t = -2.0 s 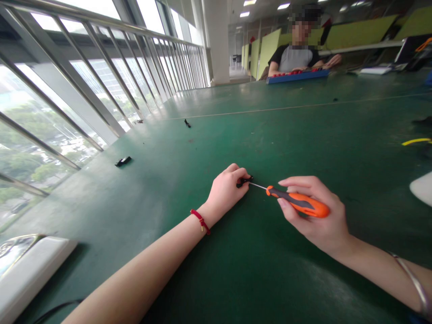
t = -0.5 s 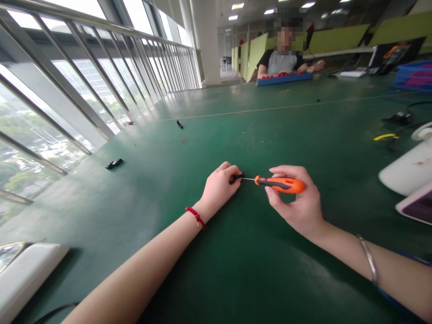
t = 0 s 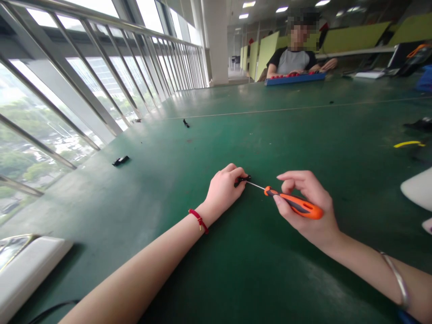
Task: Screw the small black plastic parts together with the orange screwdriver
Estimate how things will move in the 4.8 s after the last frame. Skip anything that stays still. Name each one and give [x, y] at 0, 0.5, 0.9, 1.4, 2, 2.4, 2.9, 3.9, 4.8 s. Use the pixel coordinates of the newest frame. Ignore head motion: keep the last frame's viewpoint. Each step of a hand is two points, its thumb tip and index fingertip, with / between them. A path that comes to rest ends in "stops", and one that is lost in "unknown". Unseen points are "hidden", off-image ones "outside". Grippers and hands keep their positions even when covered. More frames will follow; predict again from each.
orange and black screwdriver: [290, 201] [292, 180] [279, 187] stops
small black plastic part: [241, 180] [242, 179] [241, 179] [243, 181] [245, 182] [244, 182] [246, 180] [257, 190] [238, 180]
left hand: [244, 182]/[247, 181] [245, 180]/[250, 179] [246, 179]/[248, 179] [248, 180]/[249, 181] [247, 183]/[253, 179] [249, 183]/[250, 183] [248, 179]/[249, 179] [261, 193]/[260, 191] [240, 183]/[240, 183]
right hand: [274, 197]/[277, 185] [282, 181]/[279, 176] [272, 193]/[267, 188] [270, 195]/[265, 190] [270, 195]/[264, 190] stops

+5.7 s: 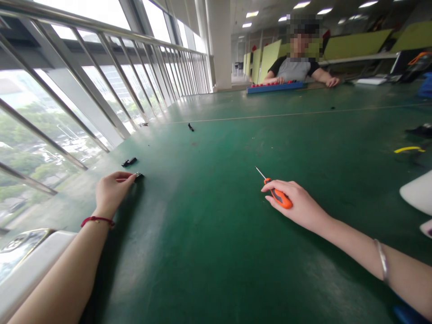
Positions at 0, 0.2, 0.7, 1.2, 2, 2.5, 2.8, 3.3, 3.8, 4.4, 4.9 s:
orange and black screwdriver: [276, 193] [276, 193] [275, 193] [275, 193] [275, 194] [276, 189] [283, 183] [290, 186] stops
small black plastic part: [138, 176] [138, 177] [139, 177] [139, 177] [141, 174] [243, 169] [240, 172] stops
left hand: [136, 178]/[133, 177] [135, 178]/[133, 177] [137, 179]/[134, 178] [136, 179]/[134, 177] [145, 175]/[140, 175] [244, 171]/[248, 169] [242, 173]/[245, 173] stops
right hand: [269, 198]/[264, 196] [269, 198]/[264, 196] [269, 198]/[263, 195] [269, 199]/[263, 196] [268, 200]/[262, 196] [264, 196]/[261, 189] [272, 187]/[267, 181] [280, 189]/[279, 185] stops

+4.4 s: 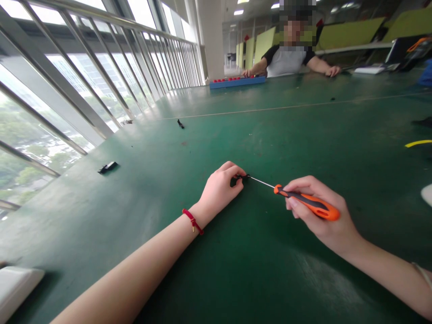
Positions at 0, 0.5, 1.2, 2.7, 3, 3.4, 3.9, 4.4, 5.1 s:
orange and black screwdriver: [301, 200] [299, 201] [303, 196] [302, 190] [299, 199] [299, 201] [301, 200] [303, 193] [301, 201]
right hand: [289, 201]/[287, 196] [286, 202]/[286, 199] [289, 196]/[290, 191] [291, 196]/[298, 180] [288, 198]/[291, 188] [286, 200]/[288, 189] [287, 199]/[290, 192] [289, 196]/[292, 186] [286, 200]/[288, 195]

